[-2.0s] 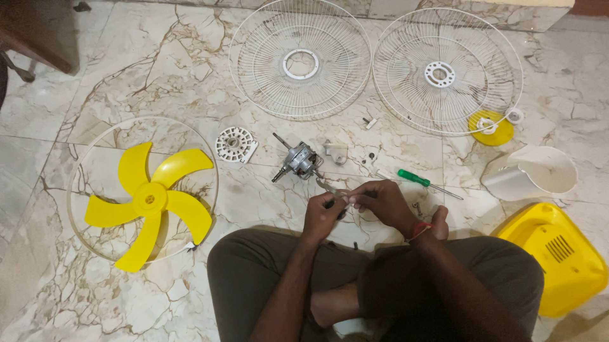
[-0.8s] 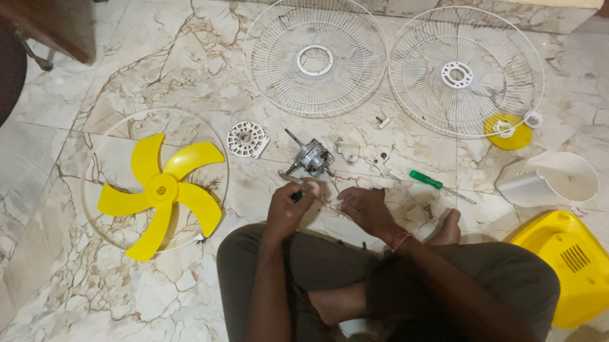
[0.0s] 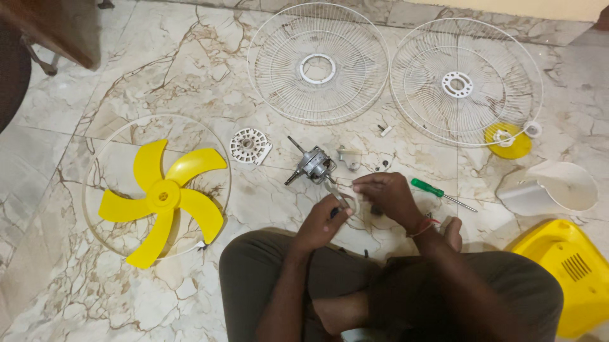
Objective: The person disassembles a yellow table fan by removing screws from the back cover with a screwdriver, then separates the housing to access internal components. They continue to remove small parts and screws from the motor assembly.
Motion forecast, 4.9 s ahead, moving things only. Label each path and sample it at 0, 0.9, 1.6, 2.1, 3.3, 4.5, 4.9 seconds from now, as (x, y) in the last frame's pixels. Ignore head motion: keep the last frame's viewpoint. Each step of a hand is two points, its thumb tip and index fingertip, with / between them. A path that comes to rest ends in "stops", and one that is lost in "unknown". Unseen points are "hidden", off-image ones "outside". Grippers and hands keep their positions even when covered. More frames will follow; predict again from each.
green-handled screwdriver: (442, 194) (442, 194) (442, 194) (442, 194) (442, 194) (434, 179) (423, 167)
black gearbox housing: (336, 211) (360, 223) (351, 220) (251, 206) (230, 197) (335, 205) (344, 208)
white plastic crank gear: (347, 204) hidden hidden hidden (226, 184) (346, 200) (355, 206)
curved metal link arm: (335, 193) (367, 206) (358, 205) (312, 206) (267, 203) (274, 202) (274, 202)
left hand: (350, 211)/(347, 210) (370, 227)/(367, 221) (364, 226)/(360, 223) (259, 196)/(262, 197) (214, 187)/(221, 175) (355, 210)/(348, 191) (365, 217)/(358, 191)
right hand: (358, 189)/(357, 187) (357, 194)/(359, 191) (358, 201)/(360, 204) (311, 197)/(313, 201) (273, 201)/(278, 200) (428, 181)/(431, 176) (434, 160)/(450, 141)

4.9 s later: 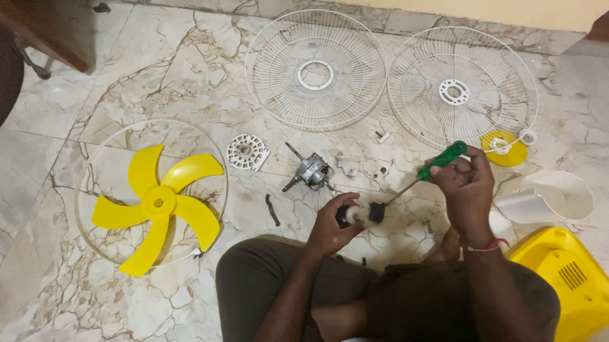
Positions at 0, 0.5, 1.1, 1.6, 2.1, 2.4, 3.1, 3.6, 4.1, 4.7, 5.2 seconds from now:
green-handled screwdriver: (423, 175) (393, 188) (381, 197) (373, 198) (368, 198) (369, 202) (375, 197) (376, 196) (385, 195) (385, 196) (382, 199)
black gearbox housing: (344, 216) (344, 224) (343, 225) (339, 226) (339, 225) (337, 225) (339, 226) (339, 224) (346, 226) stops
left hand: (365, 226)/(358, 198) (346, 201)/(360, 202) (347, 202)/(359, 205) (344, 205)/(350, 204) (335, 199)/(354, 208) (328, 198)/(354, 211) (330, 200)/(358, 210) (329, 201)/(356, 206) (344, 222)/(360, 206) (347, 212)/(361, 209) (351, 210)/(362, 210)
right hand: (435, 168)/(451, 148) (400, 189)/(424, 157) (387, 200)/(404, 168) (380, 193)/(385, 177) (377, 202)/(391, 179) (382, 198)/(387, 180) (391, 189)/(392, 173) (392, 187)/(397, 174) (396, 187)/(408, 171) (396, 187)/(408, 170) (385, 194)/(398, 180)

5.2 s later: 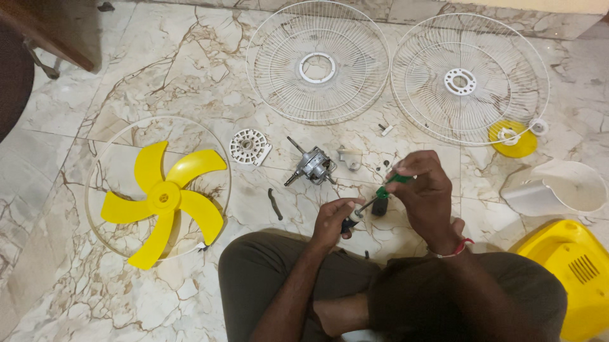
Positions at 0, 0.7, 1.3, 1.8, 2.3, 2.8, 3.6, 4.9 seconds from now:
right hand: (386, 186)/(400, 172) (394, 182)/(399, 168) (395, 183)/(398, 166) (400, 179)/(402, 158) (400, 180)/(408, 163) (406, 177)/(409, 164) (404, 178)/(411, 161) (355, 206)/(361, 201)

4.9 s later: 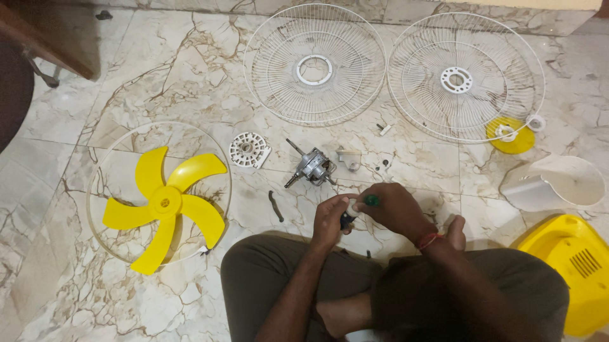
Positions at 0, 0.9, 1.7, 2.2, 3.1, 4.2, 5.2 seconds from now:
green-handled screwdriver: (379, 202) (380, 225) (424, 211) (400, 204) (330, 161) (384, 189) (365, 217)
black gearbox housing: (346, 219) (326, 208) (320, 205) (291, 199) (294, 192) (323, 196) (315, 195)
white plastic crank gear: (353, 206) (331, 197) (323, 192) (292, 185) (294, 178) (340, 169) (334, 197)
metal fan motor: (316, 166) (316, 166) (316, 166) (316, 166) (296, 133) (300, 137) (300, 137)
left hand: (346, 199)/(359, 199) (319, 193)/(332, 186) (311, 190)/(323, 183) (278, 185)/(289, 176) (281, 181)/(293, 170) (315, 183)/(321, 177) (306, 183)/(310, 174)
right hand: (356, 208)/(361, 202) (350, 227)/(357, 226) (381, 214)/(390, 191) (360, 199)/(368, 178) (297, 152)/(313, 121) (339, 182)/(342, 161) (337, 232)/(336, 222)

